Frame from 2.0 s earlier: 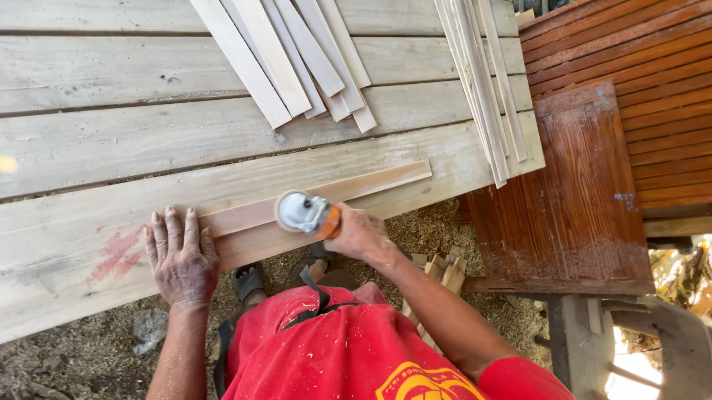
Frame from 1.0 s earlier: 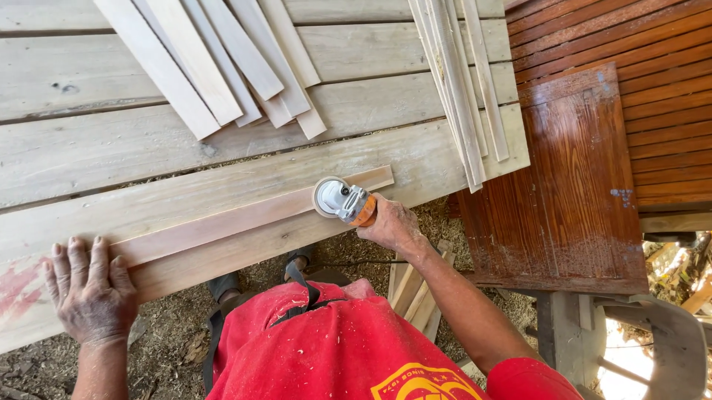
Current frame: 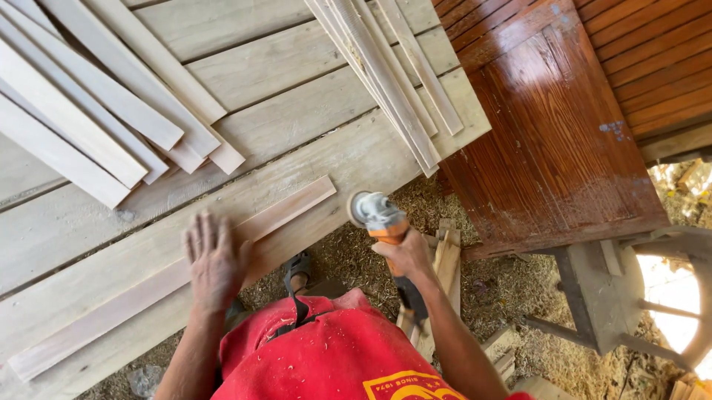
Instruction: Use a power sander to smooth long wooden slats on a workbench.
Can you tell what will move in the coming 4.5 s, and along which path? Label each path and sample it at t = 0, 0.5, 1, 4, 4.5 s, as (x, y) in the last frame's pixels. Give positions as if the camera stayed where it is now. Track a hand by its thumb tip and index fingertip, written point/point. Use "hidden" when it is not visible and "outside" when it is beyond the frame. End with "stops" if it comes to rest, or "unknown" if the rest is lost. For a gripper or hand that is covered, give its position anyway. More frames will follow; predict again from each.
orange and silver power sander: (386, 224) (424, 256) (300, 267) (223, 280) (367, 223)
long pale wooden slat: (178, 274) (29, 194) (97, 308) hidden (167, 280)
left hand: (241, 245)/(216, 219) (80, 177)/(81, 182) (75, 336)/(99, 344) unknown
right hand: (377, 250)/(389, 239) (412, 271)/(410, 264) (287, 301)/(297, 280) (241, 313)/(246, 271) (358, 250)/(370, 238)

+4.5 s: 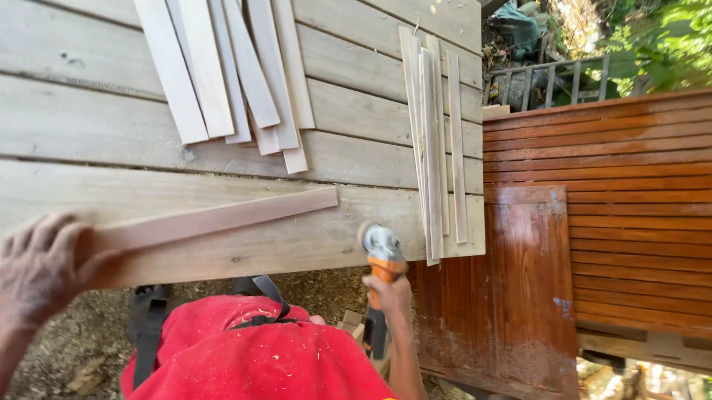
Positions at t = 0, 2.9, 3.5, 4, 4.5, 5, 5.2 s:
orange and silver power sander: (384, 261) (337, 243) (135, 249) (260, 265) (312, 265) (331, 272) (340, 258)
long pale wooden slat: (195, 222) (239, 46) stops
long wooden slat with saw marks: hidden (88, 221) (79, 221) (89, 225) (99, 228) (106, 227) (110, 226)
left hand: (109, 260)/(84, 231) outside outside unknown
right hand: (367, 281)/(378, 275) (317, 266)/(342, 257) (141, 296)/(170, 250) (245, 303)/(274, 272) (293, 296)/(319, 278) (306, 292)/(328, 284) (318, 286)/(340, 278)

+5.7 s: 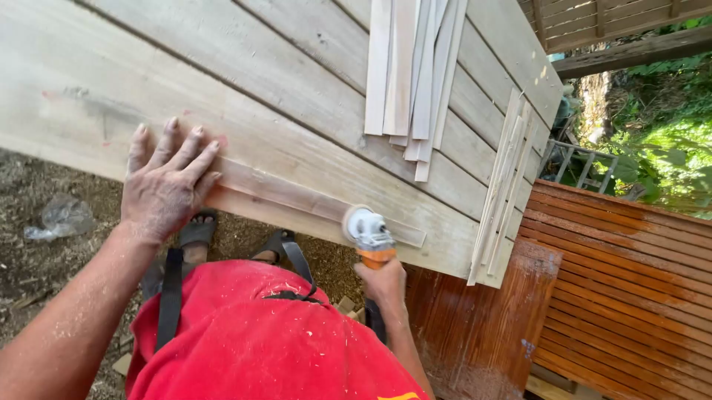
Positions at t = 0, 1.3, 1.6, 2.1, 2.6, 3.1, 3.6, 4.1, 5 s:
orange and silver power sander: (374, 244) (421, 252) (435, 269) (390, 258) (390, 255) (402, 259) (413, 265) (429, 273) (365, 244)
long wooden slat with saw marks: (295, 197) (285, 197) (292, 198) (328, 217) (327, 212) (322, 214) (306, 211) (298, 212) (324, 215)
left hand: (217, 179)/(212, 147) (195, 170)/(182, 128) (186, 160)/(181, 120) (235, 196)/(206, 152) (241, 195)/(215, 151) (236, 195)/(204, 154) (211, 190)/(179, 144) (191, 193)/(166, 147) (236, 201)/(211, 154)
right hand: (361, 270)/(377, 268) (405, 269)/(417, 262) (419, 281)/(428, 281) (389, 282)/(403, 264) (383, 280)/(395, 265) (397, 282)/(407, 269) (409, 287)/(417, 275) (423, 294)/(432, 285) (370, 273)/(381, 252)

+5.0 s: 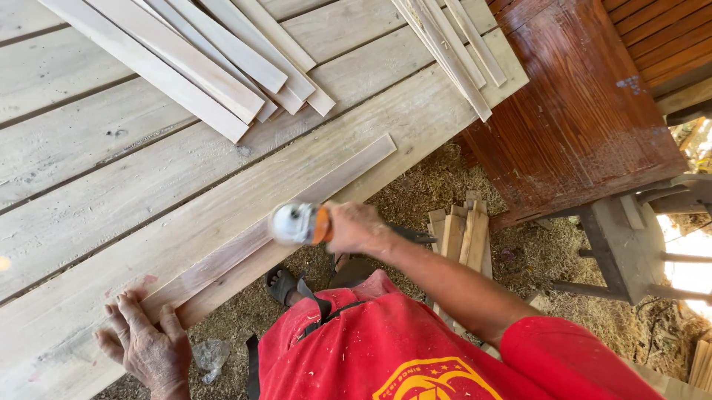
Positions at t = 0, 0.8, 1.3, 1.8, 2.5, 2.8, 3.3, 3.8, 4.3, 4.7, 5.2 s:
orange and silver power sander: (309, 223) (427, 160) (489, 222) (500, 215) (265, 227) (305, 203) (360, 179) (395, 168) (417, 163) (419, 154) (370, 172)
long wooden slat with saw marks: (261, 232) (260, 239) (296, 211) (217, 205) (260, 203) (254, 209) (246, 210) (247, 213) (247, 212) (247, 213) (242, 217)
left hand: (168, 305)/(119, 295) (152, 320)/(108, 315) (280, 231)/(267, 215) (227, 242)/(229, 246) (144, 238)/(112, 234) (180, 226)/(113, 234) (193, 231)/(102, 241) (193, 232)/(103, 244) stops
right hand: (335, 241)/(332, 213) (424, 187)/(434, 176) (481, 224)/(469, 218) (484, 224)/(478, 214) (290, 260)/(291, 216) (329, 237)/(328, 199) (375, 208)/(376, 179) (406, 196)/(408, 167) (423, 192)/(431, 169) (420, 182)/(431, 165) (383, 201)/(388, 176)

